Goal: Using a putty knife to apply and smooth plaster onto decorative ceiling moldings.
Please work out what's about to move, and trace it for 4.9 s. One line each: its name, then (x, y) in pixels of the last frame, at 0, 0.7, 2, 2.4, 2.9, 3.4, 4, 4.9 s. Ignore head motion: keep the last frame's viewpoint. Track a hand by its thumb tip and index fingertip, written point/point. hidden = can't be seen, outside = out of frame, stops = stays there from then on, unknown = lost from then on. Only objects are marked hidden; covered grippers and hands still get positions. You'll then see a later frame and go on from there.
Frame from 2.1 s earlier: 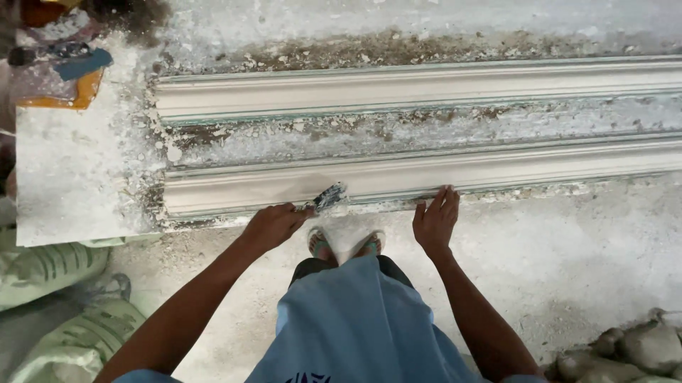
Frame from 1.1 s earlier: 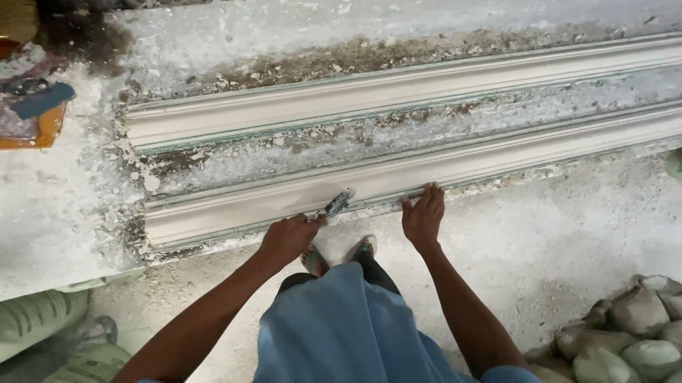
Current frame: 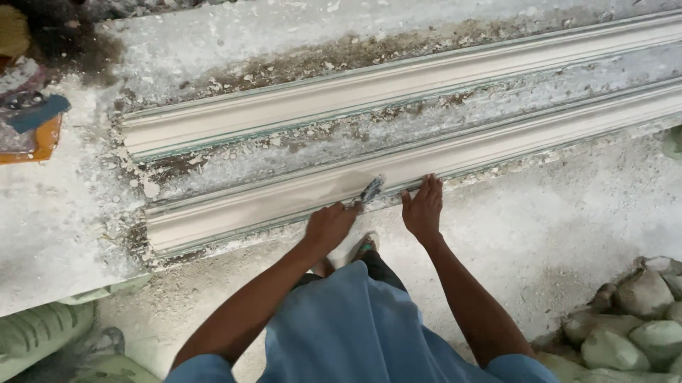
plaster-stained putty knife: (368, 194) (379, 192) (414, 182) (437, 173) (415, 176) (432, 177) (448, 172) (480, 170)
small flat metal scraper blade: (417, 186) (414, 188) (459, 180) (490, 171) (498, 165) (504, 168) (512, 167) (512, 169)
left hand: (353, 217)/(355, 214) (366, 213)/(370, 210) (400, 203)/(404, 199) (425, 195)/(425, 190) (402, 200)/(398, 200) (420, 197)/(416, 200) (436, 195)/(429, 198) (468, 188)/(470, 182)
right hand: (400, 192)/(426, 177) (401, 193)/(427, 178) (447, 188)/(465, 169) (478, 181)/(497, 161) (489, 176)/(506, 154) (502, 170)/(523, 153) stops

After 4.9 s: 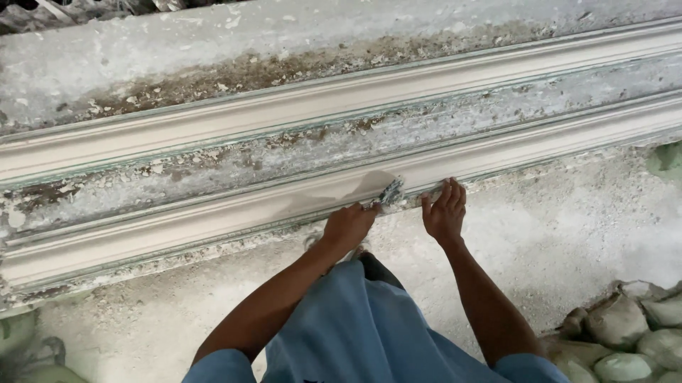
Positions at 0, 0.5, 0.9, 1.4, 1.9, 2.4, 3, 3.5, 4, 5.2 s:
plaster-stained putty knife: (387, 196) (401, 192) (383, 195) (416, 179) (398, 188) (411, 187) (449, 183) (467, 182) (492, 177) (489, 175)
small flat metal scraper blade: (432, 193) (434, 192) (433, 193) (445, 182) (515, 171) (520, 173) (518, 176) (519, 177) (519, 180) (580, 164)
left hand: (373, 215)/(378, 208) (385, 215)/(391, 206) (367, 219)/(372, 213) (404, 200)/(403, 202) (385, 210)/(382, 210) (398, 209)/(392, 212) (440, 203)/(434, 205) (455, 203)/(454, 199) (480, 200)/(485, 191) (480, 195)/(472, 195)
right hand: (423, 195)/(446, 180) (422, 196)/(444, 181) (421, 196)/(444, 181) (442, 197)/(457, 177) (511, 171)/(537, 154) (513, 175)/(538, 159) (509, 175)/(539, 160) (509, 177)/(538, 162) (508, 178)/(538, 162) (583, 164)/(607, 147)

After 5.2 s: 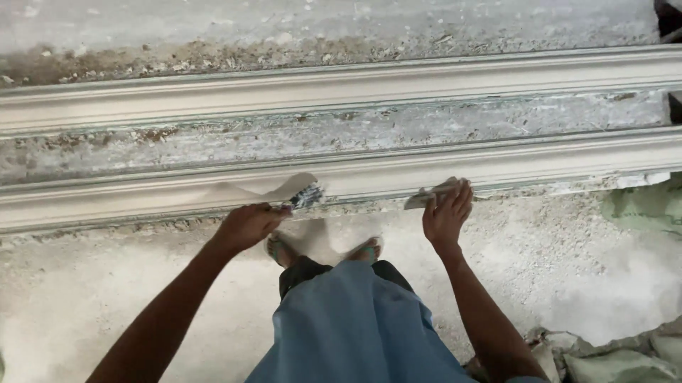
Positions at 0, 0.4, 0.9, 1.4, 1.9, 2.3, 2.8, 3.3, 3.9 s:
plaster-stained putty knife: (303, 199) (324, 198) (326, 202) (339, 205) (372, 204) (400, 196) (387, 193) (392, 195) (397, 194)
small flat metal scraper blade: (428, 196) (445, 197) (440, 201) (437, 203) (438, 204) (442, 201) (488, 194) (517, 194) (518, 195)
left hand: (279, 220)/(285, 218) (303, 220)/(307, 218) (305, 231)/(303, 229) (320, 230)/(327, 220) (357, 225)/(363, 218) (382, 215)/(390, 210) (365, 217)/(370, 212) (376, 215)/(375, 214) (381, 215)/(380, 214)
right hand: (430, 196)/(457, 180) (434, 199)/(464, 184) (430, 203)/(460, 186) (430, 208)/(459, 186) (428, 211)/(459, 190) (427, 206)/(458, 187) (482, 204)/(510, 184) (502, 197)/(535, 177) (500, 199)/(534, 179)

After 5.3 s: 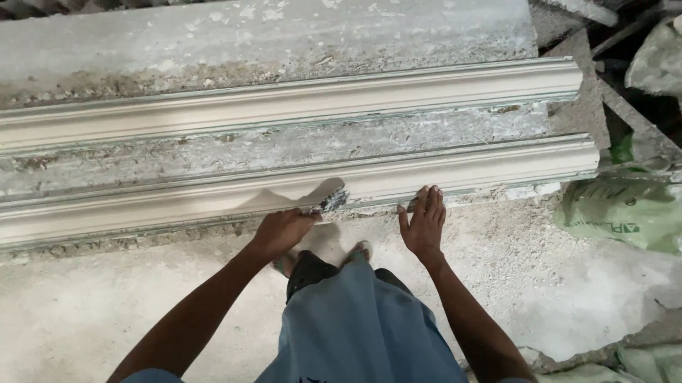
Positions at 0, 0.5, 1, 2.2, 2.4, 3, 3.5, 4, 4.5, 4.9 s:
plaster-stained putty knife: (329, 203) (339, 204) (356, 200) (410, 193) (410, 192) (412, 192) (410, 192) (396, 193) (400, 191) (405, 192)
left hand: (311, 226)/(317, 223) (322, 229)/(323, 229) (341, 226)/(335, 228) (393, 208)/(399, 206) (392, 208)/(398, 207) (398, 210)/(406, 206) (388, 213)/(402, 194) (376, 213)/(384, 195) (382, 208)/(388, 195) (388, 208)/(392, 194)
right hand: (399, 209)/(425, 188) (397, 211)/(423, 188) (397, 210)/(424, 188) (416, 214)/(439, 186) (420, 213)/(442, 191) (411, 220)/(421, 208) (418, 218)/(423, 204) (420, 206)/(437, 192) (418, 209)/(431, 189) (425, 210)/(436, 187)

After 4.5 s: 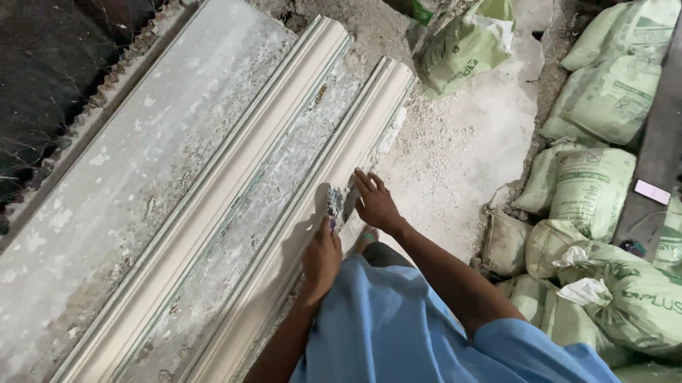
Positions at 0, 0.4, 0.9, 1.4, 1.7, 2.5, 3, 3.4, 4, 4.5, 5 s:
plaster-stained putty knife: (334, 207) (338, 202) (335, 205) (355, 189) (359, 185) (368, 161) (369, 160) (378, 149) (395, 127) (399, 117) (408, 89)
small flat metal scraper blade: (351, 199) (357, 192) (387, 151) (397, 147) (397, 147) (403, 125) (404, 117) (406, 114) (407, 114) (411, 109) (426, 137)
left hand: (333, 234)/(328, 219) (337, 228)/(330, 213) (336, 231)/(327, 216) (358, 214)/(348, 203) (360, 212)/(351, 197) (369, 185)/(360, 171) (371, 183)/(361, 172) (379, 172)/(370, 160) (398, 152)/(388, 140) (401, 142)/(395, 128) (408, 107)/(400, 91)
right hand: (359, 203)/(354, 178) (365, 200)/(356, 176) (392, 160)/(388, 138) (400, 153)/(394, 128) (400, 156)/(394, 132) (405, 141)/(403, 115) (397, 133)/(408, 101) (396, 132)/(408, 99) (399, 137)/(408, 105) (399, 131)/(415, 93) (419, 137)/(425, 123)

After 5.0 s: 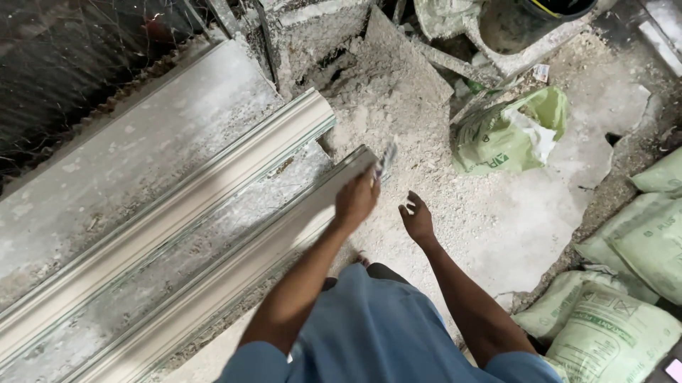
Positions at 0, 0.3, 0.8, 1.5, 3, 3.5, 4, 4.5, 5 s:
plaster-stained putty knife: (385, 163) (324, 147) (245, 203) outside outside outside outside outside outside
small flat metal scraper blade: (408, 206) (407, 208) (335, 255) hidden hidden hidden hidden hidden hidden
left hand: (379, 181)/(378, 163) (317, 160)/(323, 149) (241, 246)/(233, 234) outside outside outside outside outside outside
right hand: (399, 205)/(411, 192) (401, 204)/(403, 213) (339, 259)/(344, 257) outside outside outside outside outside outside

